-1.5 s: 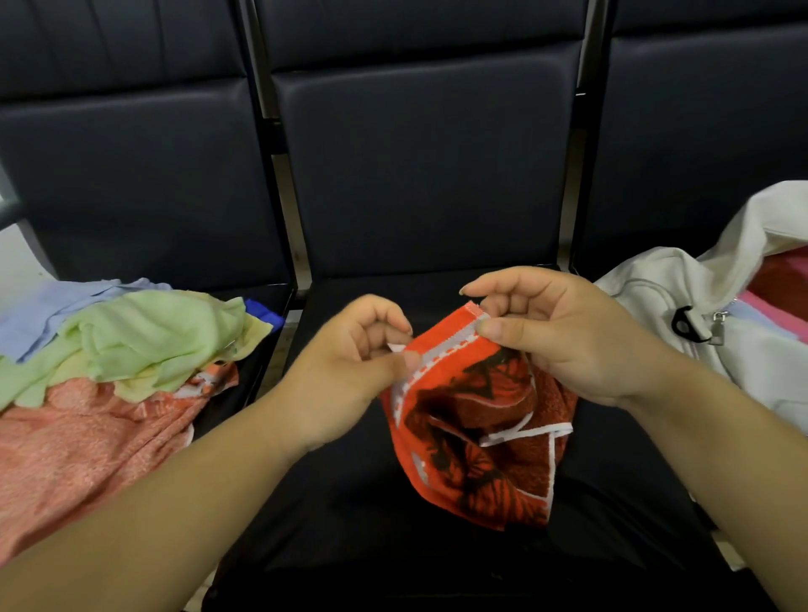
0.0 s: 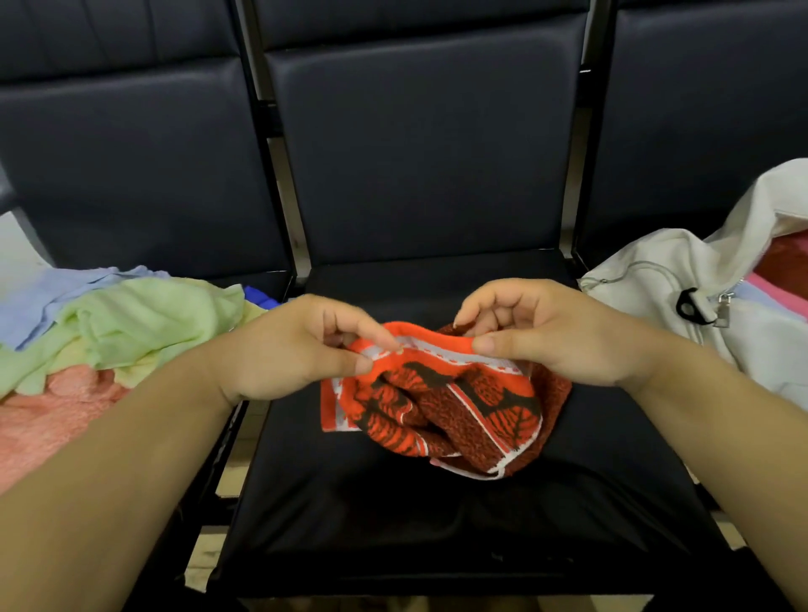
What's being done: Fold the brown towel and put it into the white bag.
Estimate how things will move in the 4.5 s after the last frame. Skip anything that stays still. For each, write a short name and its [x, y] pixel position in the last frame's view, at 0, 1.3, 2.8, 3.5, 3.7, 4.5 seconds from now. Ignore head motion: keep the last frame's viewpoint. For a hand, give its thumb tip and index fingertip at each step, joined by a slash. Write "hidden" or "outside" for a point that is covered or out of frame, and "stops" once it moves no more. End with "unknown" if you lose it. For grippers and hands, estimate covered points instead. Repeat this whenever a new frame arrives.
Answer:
brown towel with orange leaf border: [448, 404] [445, 397] [536, 251] [531, 226] [564, 230] [438, 285]
left hand: [364, 367]/[395, 350] [368, 393]/[393, 409] [242, 80]/outside unknown
right hand: [470, 344]/[457, 326] [476, 362]/[465, 354] unknown

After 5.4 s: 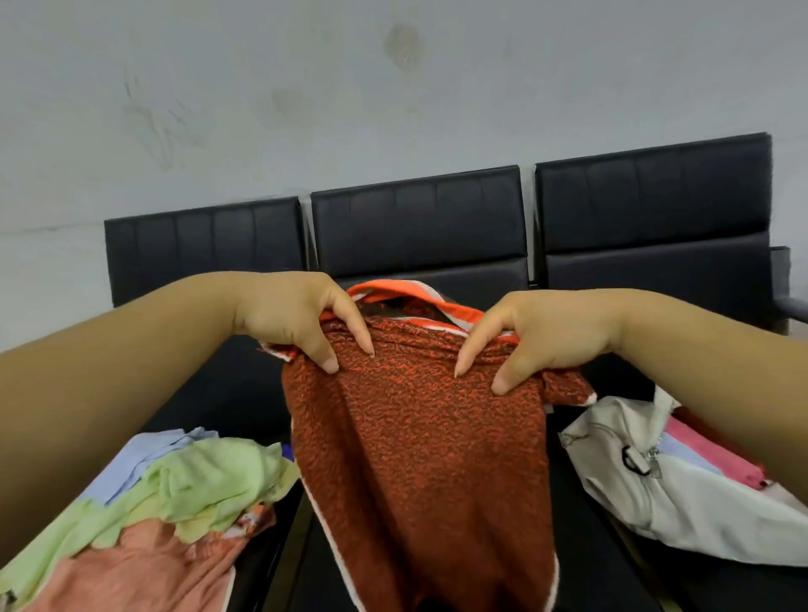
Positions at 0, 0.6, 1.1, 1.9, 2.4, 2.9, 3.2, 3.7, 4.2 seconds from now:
brown towel with orange leaf border: [427, 448] [410, 296] [436, 496] outside outside [432, 603] stops
left hand: [335, 372]/[370, 354] [351, 283]/[380, 264] [389, 534]/[408, 511] [363, 583]/[381, 581] [351, 512]/[361, 514] [334, 492]/[337, 491] [327, 486]/[327, 492] [324, 487]/[326, 490] [325, 492]/[322, 492]
right hand: [498, 392]/[458, 376] [474, 270]/[447, 266] [498, 529]/[473, 510] [505, 574]/[485, 558] [485, 512]/[479, 499] [480, 495]/[476, 480] [487, 489]/[485, 476] [489, 475]/[490, 466] [489, 478]/[488, 476]

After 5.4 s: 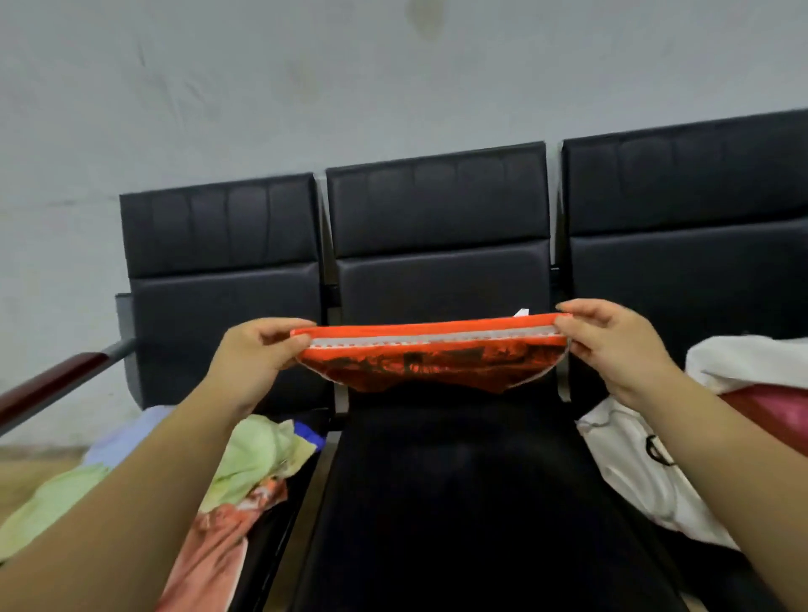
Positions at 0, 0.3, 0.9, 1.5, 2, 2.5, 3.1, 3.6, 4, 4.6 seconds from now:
brown towel with orange leaf border: [436, 353] [438, 509] [443, 520] [446, 531] [445, 526] [444, 516] [442, 518] [440, 483] [447, 489] [454, 494]
left hand: [304, 341]/[311, 329] [323, 555]/[332, 541] [343, 522]/[343, 505] [367, 442]/[370, 438] [349, 442]/[349, 431] [375, 526]/[377, 507] [343, 513]/[348, 488] [347, 435]/[347, 426] [398, 481]/[399, 456] [458, 598]/[459, 563]
right hand: [555, 322]/[554, 310] [560, 545]/[552, 530] [531, 506]/[531, 495] [515, 441]/[525, 432] [518, 442]/[526, 432] [509, 534]/[497, 504] [532, 506]/[525, 486] [511, 431]/[511, 418] [501, 470]/[493, 441] [505, 607]/[488, 568]

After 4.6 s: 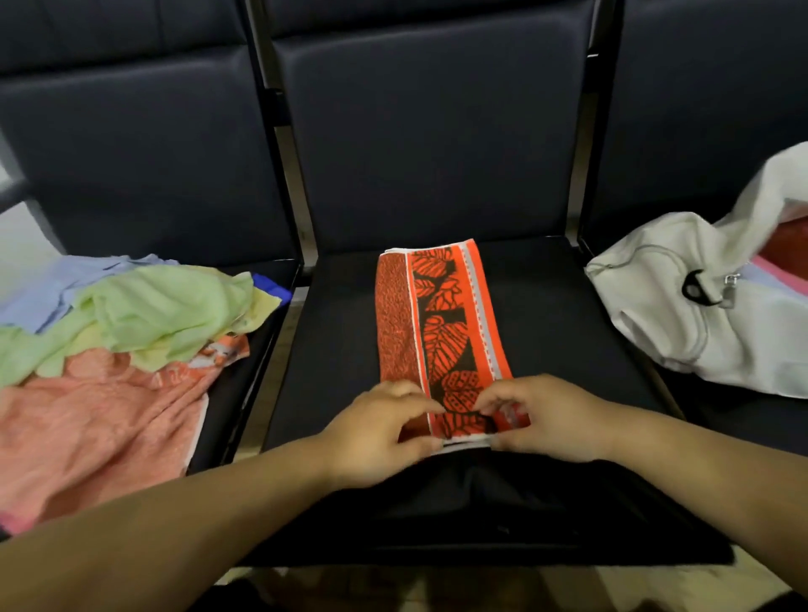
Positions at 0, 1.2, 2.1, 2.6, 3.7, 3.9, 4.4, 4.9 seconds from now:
brown towel with orange leaf border: [439, 343] [444, 396] [441, 372] [438, 397] [443, 418] [444, 416] [443, 408] [441, 407]
left hand: [441, 444]/[443, 409] [370, 350]/[381, 343] [411, 368]/[415, 342] [413, 472]/[427, 414] [392, 392]/[390, 353] [393, 388]/[394, 354] [401, 391]/[409, 377] [405, 397]/[413, 368]
right hand: [491, 448]/[475, 414] [497, 349]/[485, 322] [467, 361]/[461, 337] [477, 443]/[453, 409] [474, 398]/[471, 371] [471, 395]/[472, 377] [465, 379]/[465, 367] [461, 411]/[441, 399]

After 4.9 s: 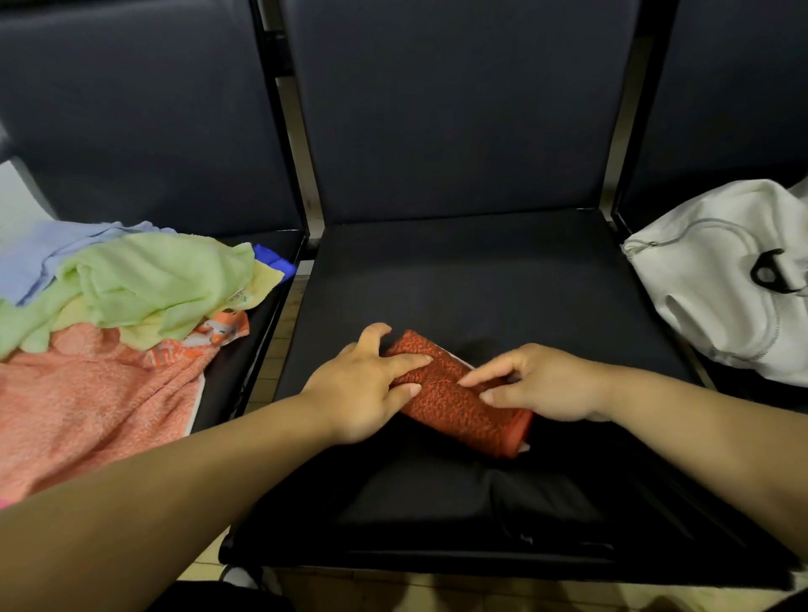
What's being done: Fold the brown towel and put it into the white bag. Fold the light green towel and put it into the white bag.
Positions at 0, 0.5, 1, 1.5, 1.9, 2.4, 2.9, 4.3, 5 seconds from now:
brown towel with orange leaf border: [457, 396] [457, 410] [679, 331] outside outside outside outside hidden hidden
light green towel: [149, 283] [149, 283] [149, 283] hidden hidden hidden hidden [163, 284] [245, 292]
left hand: [418, 385]/[427, 352] [414, 389]/[433, 355] [610, 298]/[630, 246] outside outside outside outside [108, 295]/[83, 260] [165, 287]/[164, 258]
right hand: [480, 402]/[458, 388] [449, 414]/[431, 395] [669, 342]/[646, 291] outside outside outside/[797, 196] outside [192, 289]/[197, 246] [259, 216]/[250, 191]

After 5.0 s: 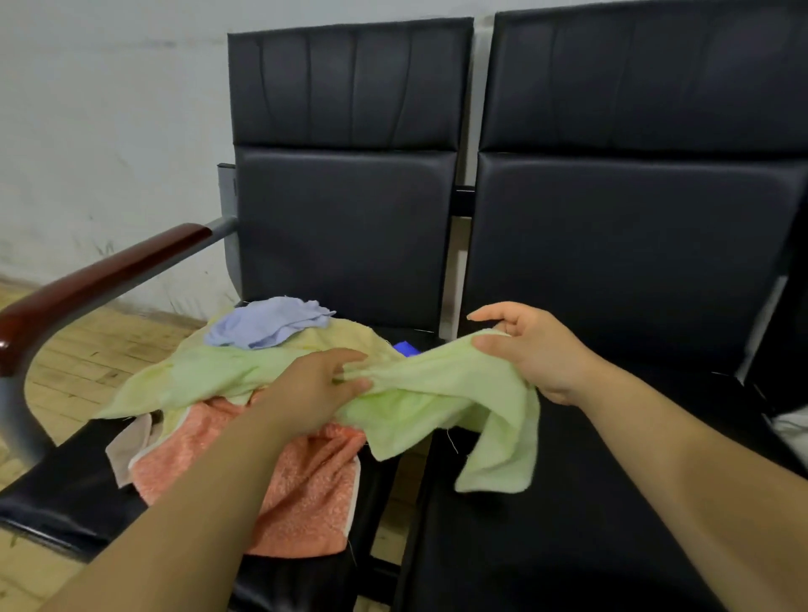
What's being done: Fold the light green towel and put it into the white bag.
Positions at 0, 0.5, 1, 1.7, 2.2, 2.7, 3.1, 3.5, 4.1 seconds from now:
light green towel: [423, 394] [665, 553] [628, 536] [648, 581] [680, 583] outside outside outside outside
left hand: [371, 379]/[366, 351] [572, 448]/[570, 421] outside/[691, 553] [597, 542]/[602, 509] outside/[746, 602] [776, 564]/[782, 559] [750, 601]/[729, 536] [726, 515]/[732, 514] [651, 562]/[677, 545]
right hand: [476, 343]/[469, 321] [668, 442]/[660, 420] outside/[725, 572] [805, 605]/[794, 567] outside/[762, 592] outside outside [786, 603]/[753, 557] [770, 598]/[738, 567]

